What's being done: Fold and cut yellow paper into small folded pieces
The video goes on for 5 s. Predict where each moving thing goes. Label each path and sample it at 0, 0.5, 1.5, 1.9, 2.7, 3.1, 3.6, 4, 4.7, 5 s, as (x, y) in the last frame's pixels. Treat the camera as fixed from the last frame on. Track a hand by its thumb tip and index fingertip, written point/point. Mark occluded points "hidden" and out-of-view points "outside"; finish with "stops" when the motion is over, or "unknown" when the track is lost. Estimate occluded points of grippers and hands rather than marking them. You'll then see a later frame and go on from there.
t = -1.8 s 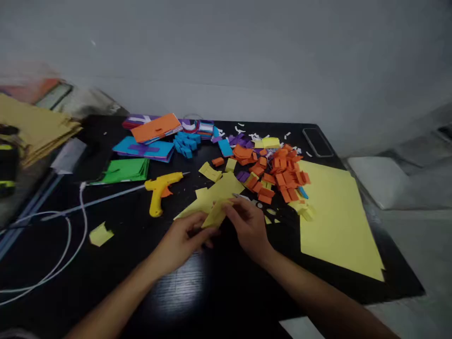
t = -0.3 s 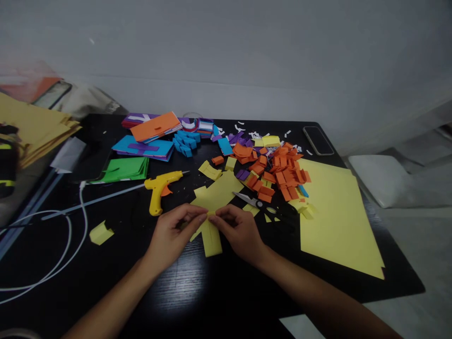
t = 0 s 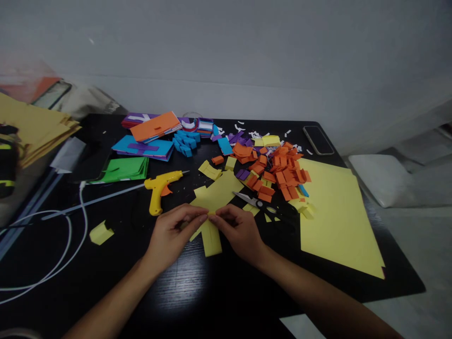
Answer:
folded yellow paper strip: (211, 234) (216, 233) (216, 233) (216, 233) (195, 211) stops
left hand: (204, 217)/(207, 214) (204, 217)/(206, 214) (207, 216)/(208, 215) (206, 215)/(208, 219) (182, 200)/(182, 201) (180, 200)/(180, 201) (182, 203)/(183, 203) (181, 202)/(182, 203) (180, 198)/(179, 200) (179, 198)/(179, 200)
right hand: (209, 217)/(212, 220) (214, 216)/(211, 214) (211, 219)/(208, 217) (211, 218)/(208, 217) (211, 220)/(213, 221) (213, 215)/(222, 208) (209, 219)/(214, 217) (210, 217)/(214, 217) (209, 219)/(214, 214) (208, 218)/(211, 222)

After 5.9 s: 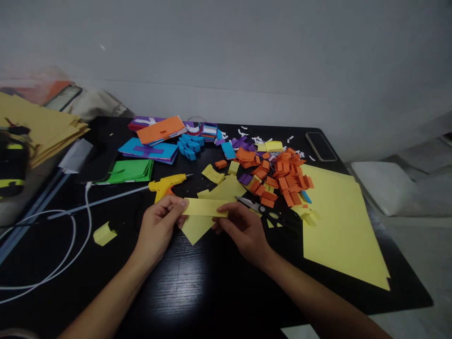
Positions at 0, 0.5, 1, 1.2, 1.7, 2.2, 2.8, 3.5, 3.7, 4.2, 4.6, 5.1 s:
folded yellow paper strip: (206, 207) (208, 208) (208, 209) (209, 209) (211, 208) (201, 235) (214, 247) (214, 244) (214, 244) (215, 246) (215, 245) (212, 246)
left hand: (188, 201)/(186, 211) (190, 202)/(188, 210) (189, 201)/(188, 210) (190, 202)/(189, 210) (194, 209)/(192, 216) (206, 220)/(203, 226) stops
right hand: (219, 220)/(219, 212) (223, 220)/(216, 219) (231, 205)/(237, 230) (228, 204)/(228, 218) (229, 200)/(227, 203) (212, 219)/(214, 224) (208, 227)/(209, 230) (210, 225)/(213, 229) stops

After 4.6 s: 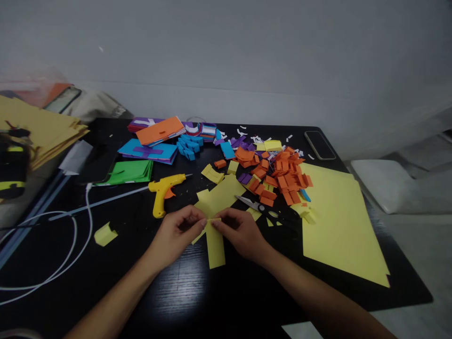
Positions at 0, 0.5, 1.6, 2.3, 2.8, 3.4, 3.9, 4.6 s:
folded yellow paper strip: (215, 244) (212, 245) (209, 244) (206, 241) (201, 242) (207, 236) (203, 235) (195, 237)
left hand: (207, 220)/(204, 226) (208, 220)/(206, 226) (210, 220)/(207, 227) (203, 216)/(200, 224) (207, 212)/(206, 215) (207, 219)/(206, 214) (207, 224)/(206, 219) (207, 224)/(204, 220)
right hand: (211, 223)/(213, 226) (210, 223)/(214, 229) (211, 221)/(214, 227) (212, 220)/(212, 221) (210, 226)/(205, 216) (215, 221)/(212, 214) stops

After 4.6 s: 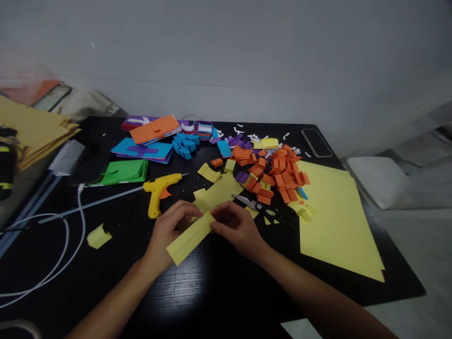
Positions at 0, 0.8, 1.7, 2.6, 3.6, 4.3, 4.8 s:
folded yellow paper strip: (191, 237) (203, 214) (201, 228) (193, 240) (207, 244) (204, 249) (204, 249)
left hand: (204, 224)/(201, 220) (193, 221)/(199, 207) (209, 236)/(209, 213) (209, 230)/(211, 219) (200, 233)/(214, 219) (202, 226)/(204, 226) (201, 224)/(203, 226)
right hand: (210, 226)/(212, 216) (217, 212)/(218, 199) (216, 213)/(217, 208) (212, 224)/(210, 222) stops

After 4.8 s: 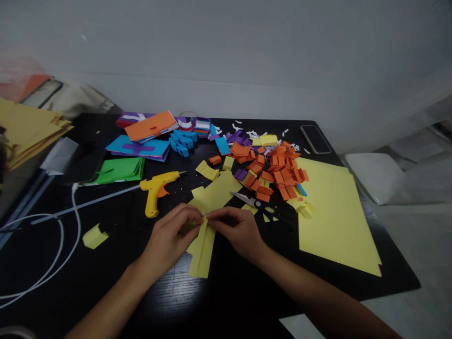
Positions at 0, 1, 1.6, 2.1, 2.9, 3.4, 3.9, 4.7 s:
folded yellow paper strip: (203, 248) (206, 248) (207, 241) (211, 248) (208, 255) (208, 252) (210, 241) (211, 252)
left hand: (200, 222)/(201, 224) (202, 228)/(210, 220) (203, 228)/(206, 220) (205, 235)/(208, 229) (208, 243)/(210, 239) (206, 238)/(210, 232) (209, 221)/(204, 228) (210, 233)/(202, 236)
right hand: (207, 222)/(207, 219) (206, 221)/(210, 217) (207, 222)/(211, 216) (205, 230)/(207, 223) (210, 239)/(206, 231) (209, 234)/(205, 225) (209, 223)/(206, 220) (208, 227)/(205, 221)

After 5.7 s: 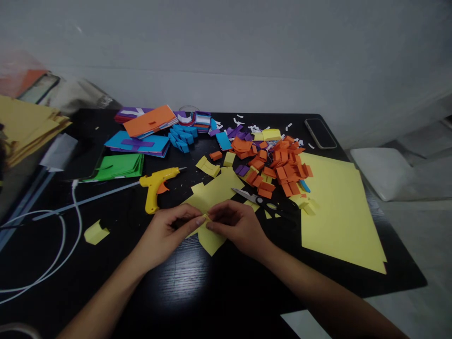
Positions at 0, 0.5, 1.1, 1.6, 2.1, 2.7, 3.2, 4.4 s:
right hand: (204, 228)/(209, 215) (207, 221)/(209, 216) stops

